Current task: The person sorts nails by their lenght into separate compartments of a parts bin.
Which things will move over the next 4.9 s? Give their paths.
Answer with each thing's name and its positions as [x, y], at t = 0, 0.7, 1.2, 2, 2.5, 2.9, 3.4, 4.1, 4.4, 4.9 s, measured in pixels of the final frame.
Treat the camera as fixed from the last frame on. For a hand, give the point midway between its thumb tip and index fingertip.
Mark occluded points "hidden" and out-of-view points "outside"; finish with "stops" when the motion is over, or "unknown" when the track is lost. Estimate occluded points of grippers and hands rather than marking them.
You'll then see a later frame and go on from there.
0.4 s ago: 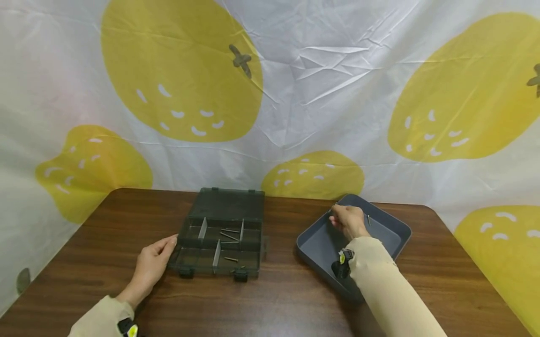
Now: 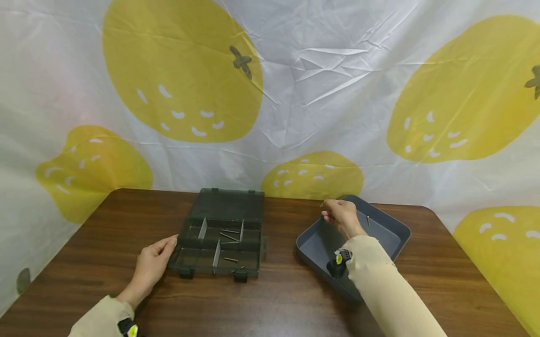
short metal nail: [321, 205] [286, 202] [263, 212] [237, 244] [234, 252] [233, 253] [231, 254] [229, 272] stops
right hand: [325, 202] [289, 200] [266, 212] [243, 239] [240, 246] [239, 248] [238, 250] [241, 241] [252, 225] [297, 196]

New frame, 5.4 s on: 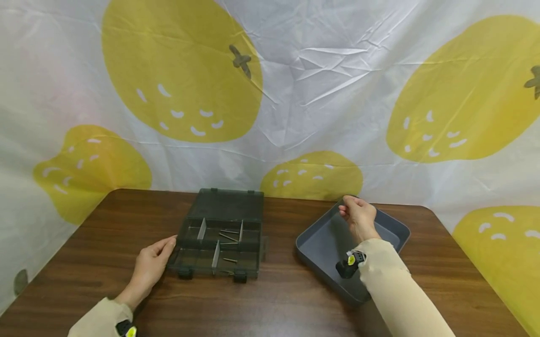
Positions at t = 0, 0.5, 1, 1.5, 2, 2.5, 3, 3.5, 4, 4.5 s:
right hand: [343, 196] [364, 207] [369, 215] [365, 217] [365, 218] [364, 218] [364, 220] [367, 222] [366, 220] [364, 218]

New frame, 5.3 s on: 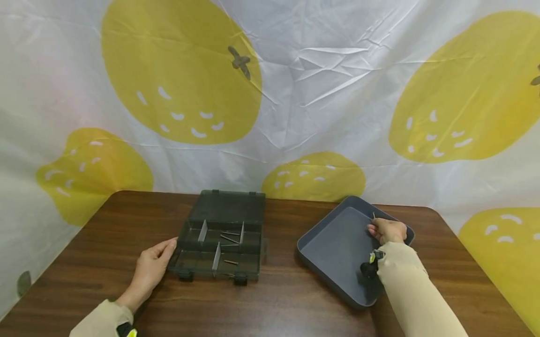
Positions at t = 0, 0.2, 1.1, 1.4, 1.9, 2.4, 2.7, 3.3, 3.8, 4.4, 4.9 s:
short metal nail: [374, 216] [372, 213] [356, 200] [342, 196] [314, 195] [281, 203] [260, 216] [239, 235] [229, 246] [226, 258] [225, 263]
right hand: [371, 219] [367, 216] [353, 202] [340, 198] [315, 198] [283, 206] [265, 218] [248, 236] [239, 246] [238, 254] [237, 258]

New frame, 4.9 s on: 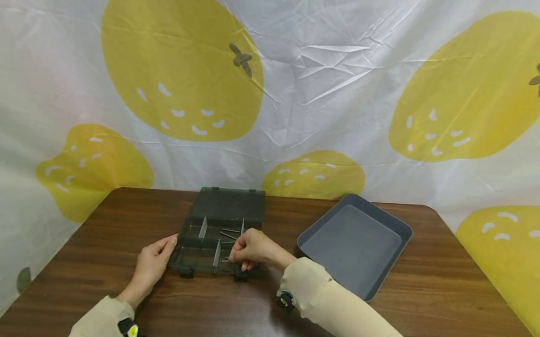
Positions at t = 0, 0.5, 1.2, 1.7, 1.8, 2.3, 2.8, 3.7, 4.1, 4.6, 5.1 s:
left hand: [185, 231] [185, 232] [184, 223] [189, 206] [191, 204] [197, 201] [201, 205] [198, 195] [193, 191] [187, 191] [182, 206]
right hand: [237, 255] [238, 251] [269, 204] [274, 204] [274, 205] [271, 206] [269, 208] [268, 197] [267, 196] [268, 196] [267, 207]

